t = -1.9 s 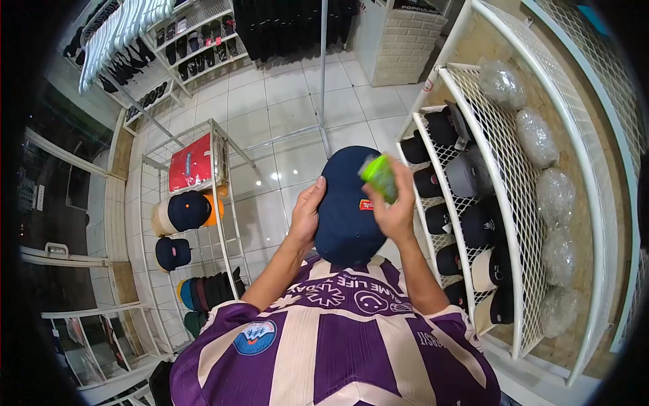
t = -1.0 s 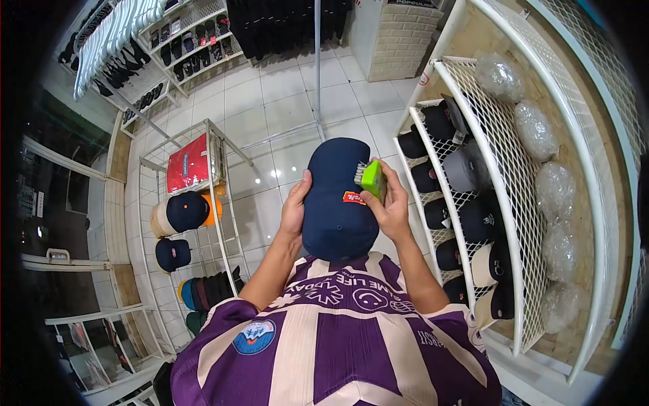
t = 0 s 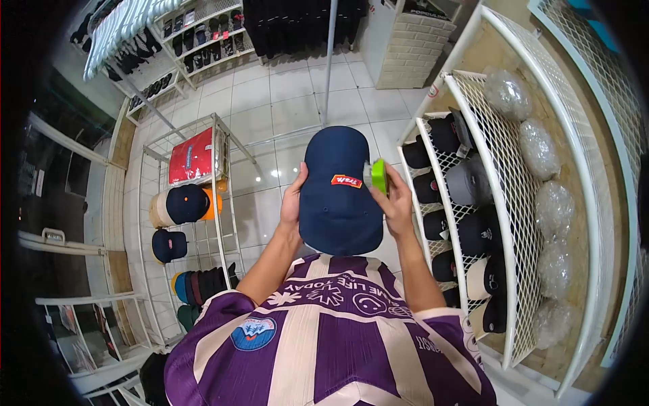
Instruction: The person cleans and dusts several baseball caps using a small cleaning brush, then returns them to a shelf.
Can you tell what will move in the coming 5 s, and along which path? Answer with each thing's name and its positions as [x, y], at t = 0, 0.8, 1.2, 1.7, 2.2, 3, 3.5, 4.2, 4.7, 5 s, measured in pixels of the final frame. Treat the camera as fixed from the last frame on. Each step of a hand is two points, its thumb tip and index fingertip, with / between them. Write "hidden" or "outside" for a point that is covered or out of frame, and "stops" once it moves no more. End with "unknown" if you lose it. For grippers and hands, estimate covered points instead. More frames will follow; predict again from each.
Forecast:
navy baseball cap with red patch: [340, 191] [358, 221] [358, 215] [372, 230] [363, 216] [364, 216] [364, 217] [365, 215] [358, 222] [317, 215]
small green cleaning brush: [378, 178] [353, 187] [370, 173] [346, 203] [379, 174] [352, 207] [388, 182] [381, 176] [336, 197] [303, 182]
left hand: [306, 164]/[338, 164] [339, 225]/[337, 218] [340, 225]/[338, 219] [351, 225]/[348, 222] [343, 227]/[336, 227] [347, 221]/[340, 222] [346, 226]/[337, 226] [348, 224]/[341, 224] [341, 221]/[335, 221] [306, 217]/[299, 218]
right hand: [369, 190]/[379, 162] [356, 205]/[346, 163] [367, 190]/[364, 154] [357, 212]/[341, 180] [376, 190]/[371, 154] [364, 220]/[341, 193] [383, 199]/[376, 165] [380, 193]/[376, 158] [346, 208]/[331, 176] [309, 199]/[293, 166]

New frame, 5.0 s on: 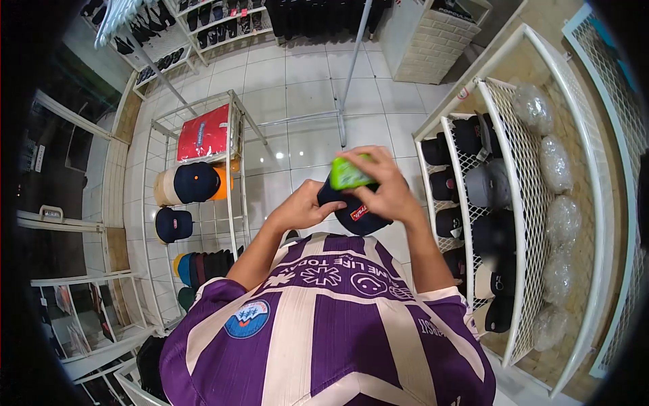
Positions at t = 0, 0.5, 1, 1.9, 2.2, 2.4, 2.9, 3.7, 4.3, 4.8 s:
navy baseball cap with red patch: [355, 206] [286, 166] [264, 189] [238, 180] [242, 182] [239, 171] [244, 177] [222, 192] [237, 187] [229, 153]
small green cleaning brush: [350, 173] [358, 154] [283, 167] [254, 157] [248, 161] [293, 147] [274, 155] [241, 155] [265, 148] [230, 190]
left hand: [343, 208]/[335, 208] [266, 184]/[267, 182] [244, 179]/[268, 178] [222, 190]/[249, 166] [223, 187]/[248, 166] [214, 184]/[241, 161] [220, 186]/[245, 162] [209, 185]/[225, 173] [230, 179]/[243, 180] [218, 149]/[231, 153]
right hand: [353, 190]/[342, 155] [354, 157]/[354, 131] [275, 186]/[279, 147] [249, 168]/[257, 134] [244, 173]/[250, 139] [279, 149]/[305, 126] [265, 162]/[282, 135] [235, 171]/[232, 142] [253, 163]/[266, 130] [227, 211]/[214, 180]

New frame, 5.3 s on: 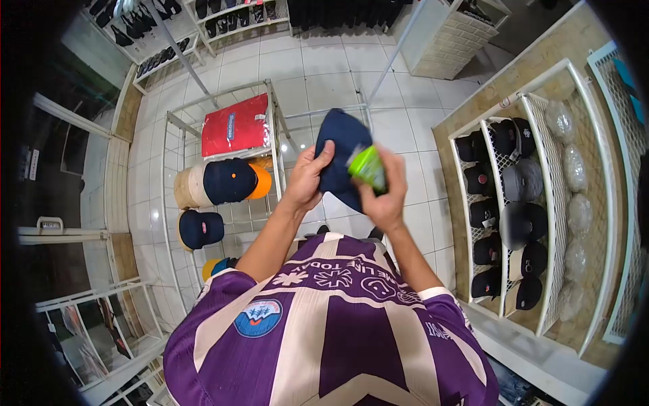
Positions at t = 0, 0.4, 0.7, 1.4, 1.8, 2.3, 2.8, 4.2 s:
navy baseball cap with red patch: [343, 157] [353, 182] [352, 198] [358, 182] [362, 162] [361, 169] [355, 181] [355, 187]
small green cleaning brush: [367, 167] [380, 146] [374, 151] [397, 157] [405, 173] [395, 142] [382, 143] [386, 147]
left hand: [325, 144]/[342, 143] [339, 164]/[352, 165] [343, 182]/[354, 183] [338, 175]/[349, 171] [348, 179]/[351, 161] [356, 190]/[360, 176] [351, 197]/[358, 178] [354, 201]/[358, 184]
right hand: [360, 184]/[370, 150] [371, 153]/[383, 123] [364, 161]/[374, 132] [389, 158]/[399, 140] [402, 171]/[403, 154] [382, 148]/[401, 122] [373, 148]/[384, 123] [374, 154]/[389, 130]

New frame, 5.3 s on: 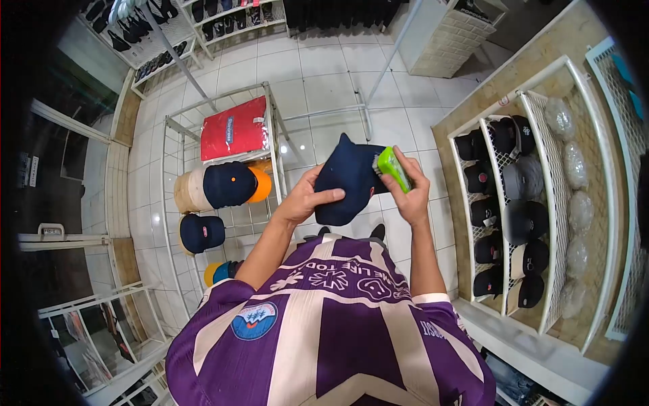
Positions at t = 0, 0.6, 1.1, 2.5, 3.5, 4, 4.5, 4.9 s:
navy baseball cap with red patch: [348, 181] [342, 177] [337, 160] [361, 200] [346, 164] [356, 182] [361, 187] [360, 195]
small green cleaning brush: [392, 170] [370, 160] [375, 180] [408, 156] [338, 209] [407, 147] [414, 146] [395, 148]
left hand: [343, 194]/[347, 169] [342, 185]/[345, 166] [322, 158]/[329, 152] [339, 167]/[359, 169] [319, 151]/[335, 150] [326, 156]/[346, 153] [333, 161]/[352, 161] [344, 164]/[359, 169]
right hand: [383, 177]/[393, 149] [363, 171]/[375, 138] [365, 192]/[377, 163] [395, 160]/[414, 137] [335, 224]/[331, 194] [394, 151]/[413, 129] [401, 149]/[421, 130] [380, 159]/[397, 133]

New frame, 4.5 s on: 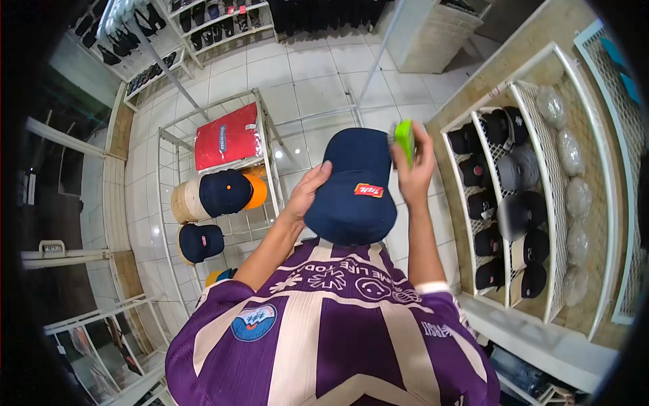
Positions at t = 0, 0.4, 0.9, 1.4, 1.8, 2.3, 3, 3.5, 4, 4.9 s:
navy baseball cap with red patch: [353, 188] [353, 196] [349, 193] [346, 179] [345, 146] [356, 162] [429, 130] [433, 152] [446, 158] [444, 160]
small green cleaning brush: [404, 143] [384, 147] [387, 139] [414, 139] [400, 141] [420, 133] [410, 116] [451, 126] [465, 126] [463, 128]
left hand: [324, 163]/[343, 163] [335, 165]/[351, 169] [337, 164]/[351, 167] [333, 161]/[343, 158] [366, 187]/[365, 157] [339, 164]/[335, 160] [400, 147]/[398, 140] [428, 147]/[422, 147] [440, 149]/[431, 159] [437, 147]/[427, 158]
right hand: [391, 147]/[410, 126] [370, 158]/[385, 131] [376, 145]/[390, 121] [406, 133]/[425, 121] [377, 148]/[391, 134] [406, 130]/[427, 115] [404, 122]/[415, 98] [444, 134]/[452, 109] [458, 138]/[466, 116] [457, 139]/[464, 118]

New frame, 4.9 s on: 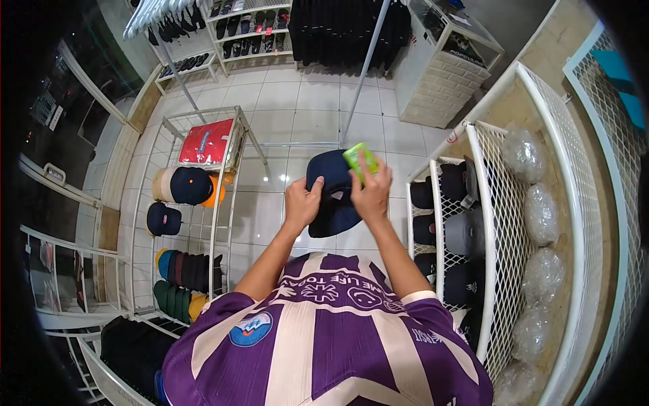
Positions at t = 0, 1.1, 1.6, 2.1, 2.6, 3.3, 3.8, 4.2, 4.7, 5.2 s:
navy baseball cap with red patch: [333, 193] [379, 92] [391, 73] [405, 61] [403, 62] [398, 62] [378, 68] [374, 81] [376, 84] [390, 129]
small green cleaning brush: [360, 161] [415, 80] [422, 58] [425, 54] [417, 48] [418, 52] [389, 52] [383, 59] [401, 68] [415, 105]
left hand: [321, 177]/[315, 188] [366, 84]/[345, 68] [386, 66]/[373, 71] [400, 51]/[398, 54] [402, 51]/[398, 53] [395, 52]/[391, 53] [376, 58]/[371, 60] [369, 67]/[366, 71] [375, 72]/[369, 75] [380, 117]/[375, 117]
right hand: [354, 174]/[360, 150] [401, 86]/[415, 72] [411, 60]/[427, 51] [416, 54]/[433, 51] [412, 50]/[426, 44] [412, 51]/[427, 48] [383, 53]/[401, 48] [377, 58]/[396, 56] [392, 68]/[414, 63] [405, 108]/[429, 99]

